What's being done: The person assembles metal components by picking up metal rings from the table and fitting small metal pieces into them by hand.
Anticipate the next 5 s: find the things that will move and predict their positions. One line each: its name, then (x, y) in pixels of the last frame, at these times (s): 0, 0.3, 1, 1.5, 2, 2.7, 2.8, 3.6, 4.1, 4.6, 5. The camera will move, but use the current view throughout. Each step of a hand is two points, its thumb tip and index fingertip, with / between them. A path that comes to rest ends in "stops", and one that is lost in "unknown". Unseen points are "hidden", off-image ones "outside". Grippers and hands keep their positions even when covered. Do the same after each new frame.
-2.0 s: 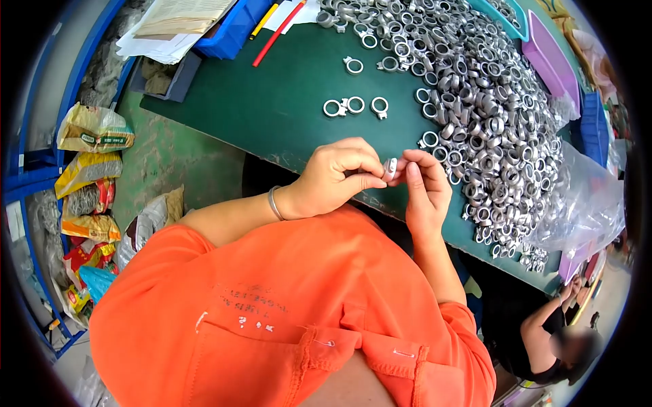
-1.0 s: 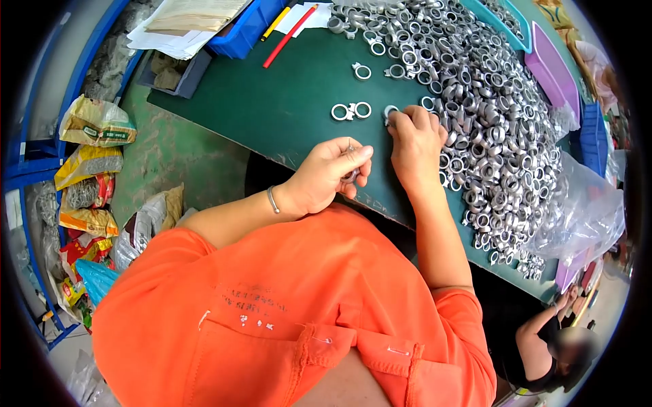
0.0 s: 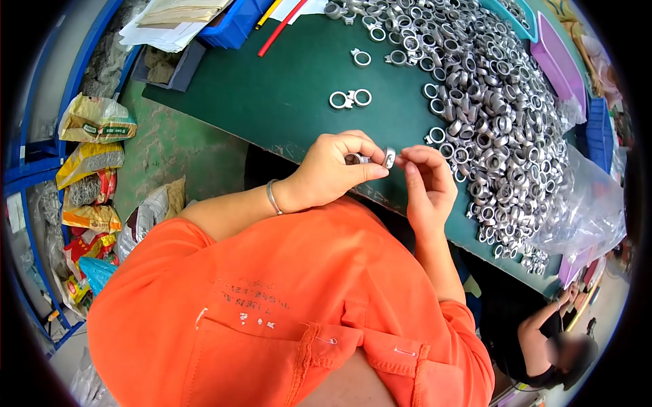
silver metal ring: (354, 160) (355, 163) (338, 165) (349, 153) (337, 160) (345, 150) (347, 154) (336, 171) (305, 186) hidden hidden
silver metal ring: (362, 98) (362, 98) (366, 104) (385, 150) (350, 151) hidden hidden hidden hidden hidden hidden
silver metal ring: (338, 100) (338, 100) (338, 100) (338, 100) (338, 100) (380, 152) (386, 155) (365, 165) hidden hidden hidden
silver metal ring: (362, 58) (362, 58) (362, 58) (362, 58) (362, 58) (362, 58) (362, 58) (362, 58) (389, 160) (416, 200) (408, 192)
left hand: (381, 170)/(382, 165) (381, 173)/(383, 168) (356, 142)/(357, 144) (377, 163)/(375, 157) (347, 124)/(363, 132) (370, 150)/(371, 153) (377, 160)/(378, 162) (352, 141)/(366, 153) (320, 165)/(327, 180) (344, 168)/(346, 171) (358, 204)/(353, 209)
right hand: (409, 164)/(410, 157) (400, 154)/(383, 150) (373, 116)/(376, 108) (392, 154)/(394, 147) (362, 153)/(362, 142) (376, 166)/(380, 159) (379, 167)/(384, 161) (375, 88)/(371, 79) (397, 165)/(394, 162) (410, 214)/(432, 189) (399, 203)/(423, 182)

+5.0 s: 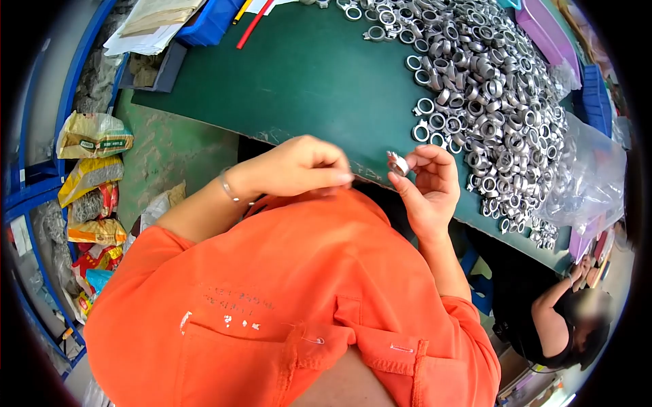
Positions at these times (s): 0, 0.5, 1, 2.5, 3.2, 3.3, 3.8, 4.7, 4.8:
silver metal ring: (398, 164) (384, 153) (366, 145) (355, 139) hidden hidden hidden hidden hidden
silver metal ring: (421, 133) (423, 132) (403, 149) hidden hidden hidden hidden hidden hidden
silver metal ring: (425, 106) (425, 106) (425, 106) (388, 140) hidden hidden hidden hidden hidden
silver metal ring: hidden hidden hidden (440, 118) (441, 116) (441, 116) (421, 96) (394, 140) (392, 135)
left hand: (346, 181)/(342, 187) (388, 151)/(394, 148) (394, 158)/(395, 155) (380, 147)/(381, 148) (376, 134)/(377, 144) (378, 141)/(375, 144) (376, 132)/(380, 136) (380, 151)/(383, 143) (378, 144)/(384, 133)
right hand: (390, 177)/(413, 151) (425, 149)/(430, 142) (397, 163)/(404, 158) (391, 150)/(394, 146) (419, 118)/(429, 119) (443, 101)/(452, 106) (415, 115)/(425, 111) (407, 130)/(393, 123) (387, 144)/(395, 125)

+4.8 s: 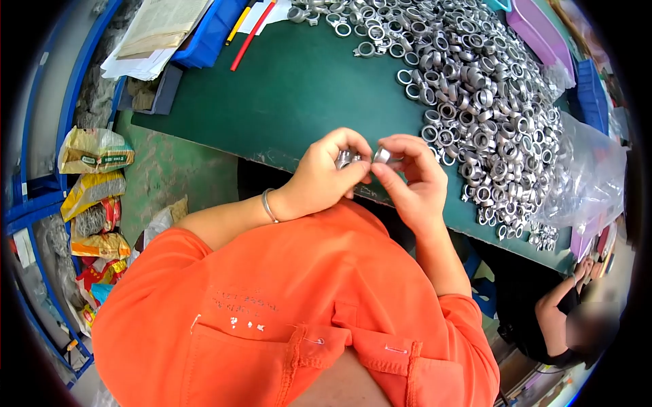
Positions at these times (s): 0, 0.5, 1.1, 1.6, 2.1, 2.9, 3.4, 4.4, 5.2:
silver metal ring: (382, 156) (305, 204) hidden hidden hidden hidden hidden hidden hidden
silver metal ring: (432, 153) (429, 163) (403, 186) (389, 185) (356, 184) (353, 167) (354, 184) (356, 174) (352, 175)
silver metal ring: (430, 133) (430, 133) (430, 133) (430, 133) (428, 137) (390, 167) (367, 179) hidden hidden
silver metal ring: hidden hidden hidden hidden hidden (427, 147) (427, 147) (393, 174) hidden
silver metal ring: (432, 116) (432, 116) (432, 116) (432, 116) (432, 116) (432, 116) (432, 116) (432, 116) (383, 145)
left hand: (369, 164)/(375, 153) (309, 191)/(320, 195) (331, 196)/(335, 190) (375, 179)/(381, 179) (376, 167)/(378, 172) (380, 175)/(381, 173) (365, 153)/(377, 164) (378, 185)/(382, 179) (366, 148)/(367, 158)
right hand: (378, 164)/(385, 145) (417, 171)/(428, 168) (403, 197)/(408, 189) (389, 193)/(395, 187) (424, 147)/(434, 132) (401, 171)/(400, 168) (379, 186)/(382, 174) (402, 173)/(398, 159) (385, 157)/(388, 149)

